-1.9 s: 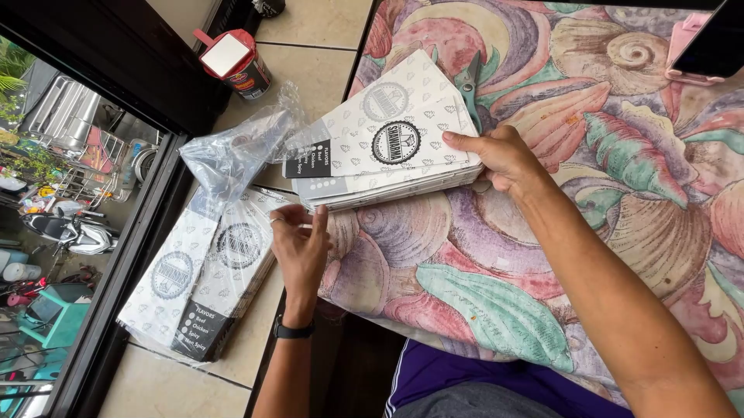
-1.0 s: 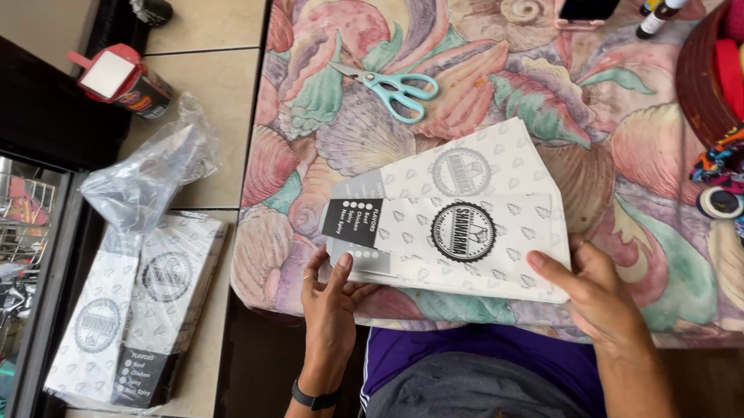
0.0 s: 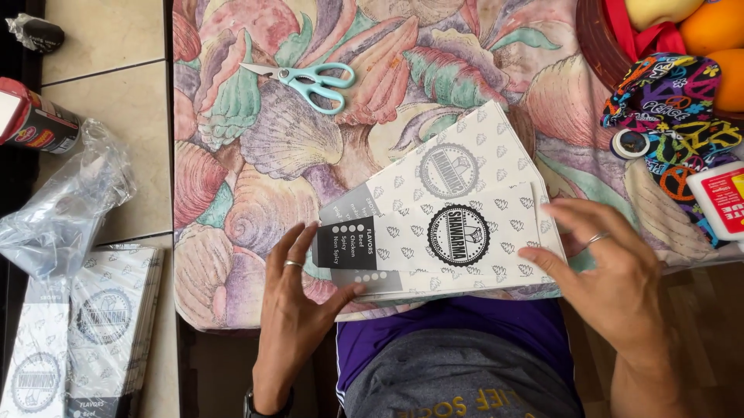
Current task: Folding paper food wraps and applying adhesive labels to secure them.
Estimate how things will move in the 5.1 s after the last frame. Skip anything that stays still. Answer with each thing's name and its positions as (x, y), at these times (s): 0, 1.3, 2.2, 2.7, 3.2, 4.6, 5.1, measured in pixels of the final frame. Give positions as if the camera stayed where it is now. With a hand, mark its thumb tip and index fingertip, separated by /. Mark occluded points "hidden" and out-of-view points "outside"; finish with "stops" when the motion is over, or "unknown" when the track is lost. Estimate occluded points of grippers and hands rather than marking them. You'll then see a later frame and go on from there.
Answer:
stack of unfolded shawarma paper wrappers: (448, 200) (447, 211) stops
folded shawarma paper sleeve: (439, 237) (398, 225) (273, 199) stops
left hand: (361, 289)/(314, 224) (321, 258)/(310, 252) (368, 306)/(329, 250) (374, 300)/(334, 249) (374, 299)/(340, 252) (384, 300)/(327, 232) (378, 309)/(324, 237)
right hand: (523, 250)/(544, 208) (512, 248)/(515, 226) (536, 290)/(555, 225) (536, 281)/(554, 234) (542, 284)/(559, 243) (500, 220)/(531, 166) (537, 277)/(558, 197)

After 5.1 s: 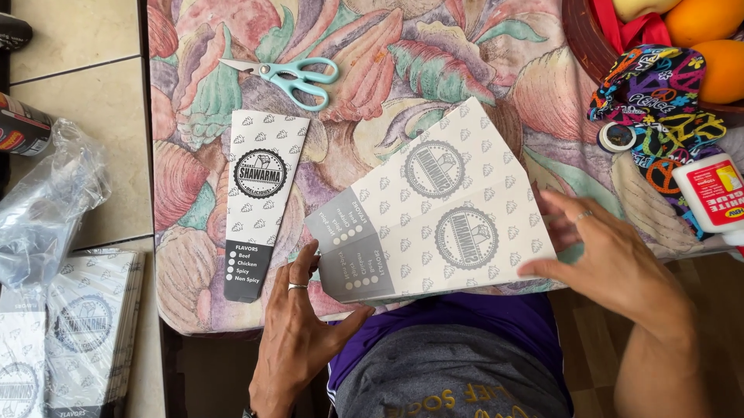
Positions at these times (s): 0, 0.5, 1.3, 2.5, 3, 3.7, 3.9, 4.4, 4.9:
left hand: (366, 310)/(310, 239) (367, 299)/(328, 256) (367, 301)/(336, 267) (385, 295)/(375, 281) (386, 295)/(376, 281) (384, 289)/(376, 280) (385, 289)/(377, 282) (385, 296)/(374, 283) (385, 297)/(374, 286)
right hand: (526, 274)/(546, 192) (536, 282)/(543, 247) (455, 283)/(459, 280) (456, 277)/(456, 275) (451, 285)/(457, 275) (452, 276)/(460, 273) (449, 282)/(456, 276) (451, 287)/(457, 276) (451, 273)/(459, 268)

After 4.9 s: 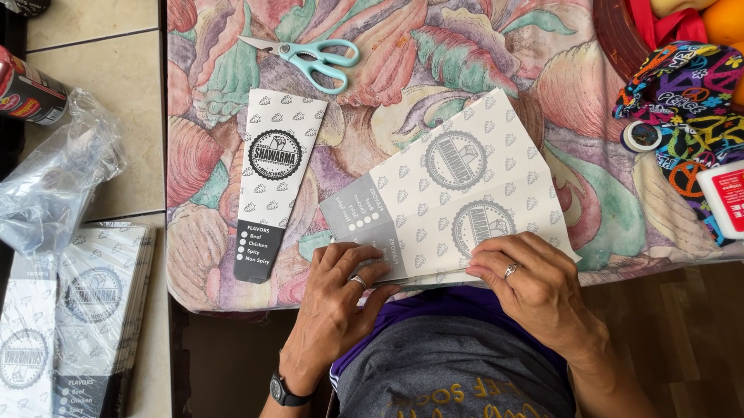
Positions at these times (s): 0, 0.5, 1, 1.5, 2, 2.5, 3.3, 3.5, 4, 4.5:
left hand: (399, 282)/(388, 271) (399, 283)/(386, 269) (386, 275)/(388, 267) (365, 283)/(357, 276) (363, 271)/(357, 270) (363, 271)/(359, 271) (385, 311)/(394, 273) (384, 308)/(396, 272) (397, 302)/(424, 270) (392, 283)/(452, 266)
right hand: (467, 262)/(475, 258) (457, 260)/(466, 266) (411, 268)/(420, 276) (433, 260)/(421, 280) (417, 260)/(423, 270) (413, 262)/(427, 265) (415, 263)/(439, 266) (453, 262)/(462, 272) (449, 264)/(459, 261) (478, 259)/(486, 262)

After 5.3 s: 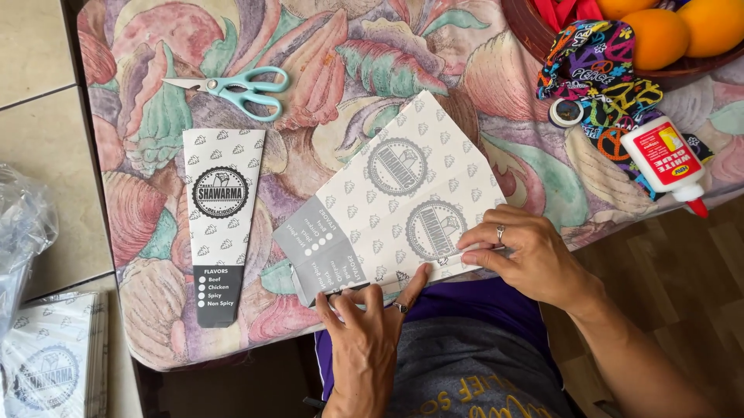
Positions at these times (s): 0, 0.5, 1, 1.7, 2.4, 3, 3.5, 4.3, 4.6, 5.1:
small round white container with dark center: (566, 113) (566, 113) (566, 113) (477, 237) (513, 242) (440, 271) (457, 268) (390, 277) (362, 286) (393, 287)
left hand: (365, 294)/(429, 267) (361, 299)/(431, 264) (354, 300)/(430, 264) (367, 303)/(425, 265) (364, 303)/(422, 265) (381, 297)/(423, 265) (385, 300)/(423, 263) (380, 293)/(363, 278) (380, 298)/(364, 282) (415, 292)/(398, 280)
right hand: (461, 255)/(460, 248) (482, 247)/(493, 246) (513, 241)/(514, 226) (479, 253)/(472, 232) (512, 254)/(510, 233) (442, 276)/(434, 261) (456, 281)/(449, 263) (396, 295)/(383, 257) (362, 300)/(353, 267) (418, 277)/(410, 269)

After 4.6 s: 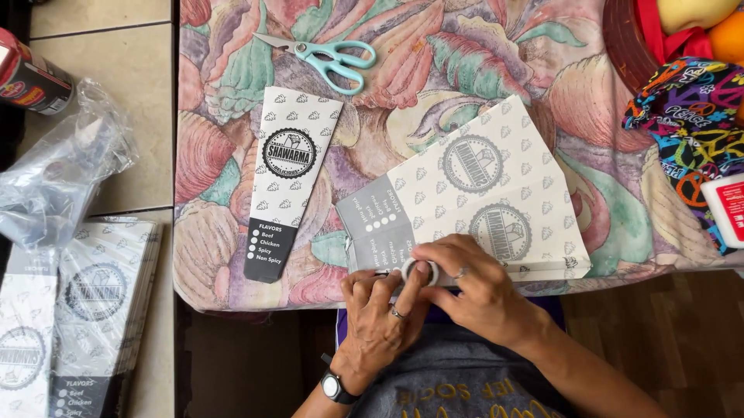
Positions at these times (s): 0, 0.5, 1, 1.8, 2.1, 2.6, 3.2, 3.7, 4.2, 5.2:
single printed shawarma wrapper sheet: (465, 203) (467, 203) (465, 201) (468, 202) (467, 202) (465, 202) (466, 197) (460, 195) (457, 212) (474, 225)
small round white container with dark center: (420, 272) (454, 278) (427, 277) (320, 252) stops
left hand: (425, 289)/(421, 268) (469, 290)/(458, 274) (444, 294)/(433, 276) (330, 260)/(324, 246) (380, 279)/(385, 270) (386, 271)/(382, 287) (432, 292)/(424, 279) (444, 285)/(427, 255) (441, 283)/(425, 254) (394, 260)/(402, 246)
right hand: (412, 286)/(417, 251) (473, 276)/(466, 267) (467, 275)/(463, 265) (462, 285)/(464, 265) (457, 275)/(460, 265) (458, 276)/(461, 265) (455, 256)/(469, 268) (450, 202)/(457, 193) (463, 162)/(475, 168) (465, 256)/(463, 254)

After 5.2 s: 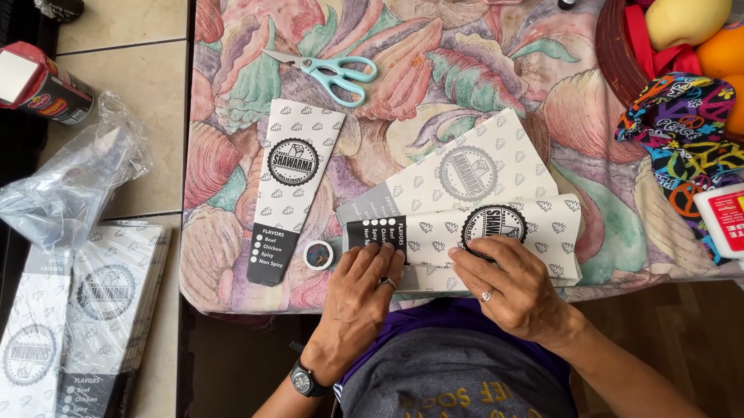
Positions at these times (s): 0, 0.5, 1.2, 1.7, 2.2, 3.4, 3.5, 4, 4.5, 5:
single printed shawarma wrapper sheet: (467, 233) (467, 235) (467, 236) (468, 236) (467, 236) (474, 231) (471, 240) (482, 226) (464, 233) (463, 235)
small round white container with dark center: (319, 254) (319, 254) (319, 254) (319, 254) (319, 254) (306, 254) (354, 227) (343, 223) (495, 197) (517, 188)
left hand: (391, 267)/(399, 253) (390, 265)/(399, 253) (385, 259)/(398, 257) (393, 263)/(411, 253) (416, 273)/(439, 263) (433, 306)/(467, 282) (431, 301)/(470, 271) (426, 293)/(472, 267) stops
right hand: (458, 264)/(457, 261) (529, 267)/(526, 265) (553, 270)/(532, 269) (533, 270)/(536, 274) (556, 267)/(527, 271) (331, 251)/(330, 258) (377, 220)/(343, 231) (348, 243)/(330, 231) (500, 220)/(487, 205) (523, 210)/(512, 193)

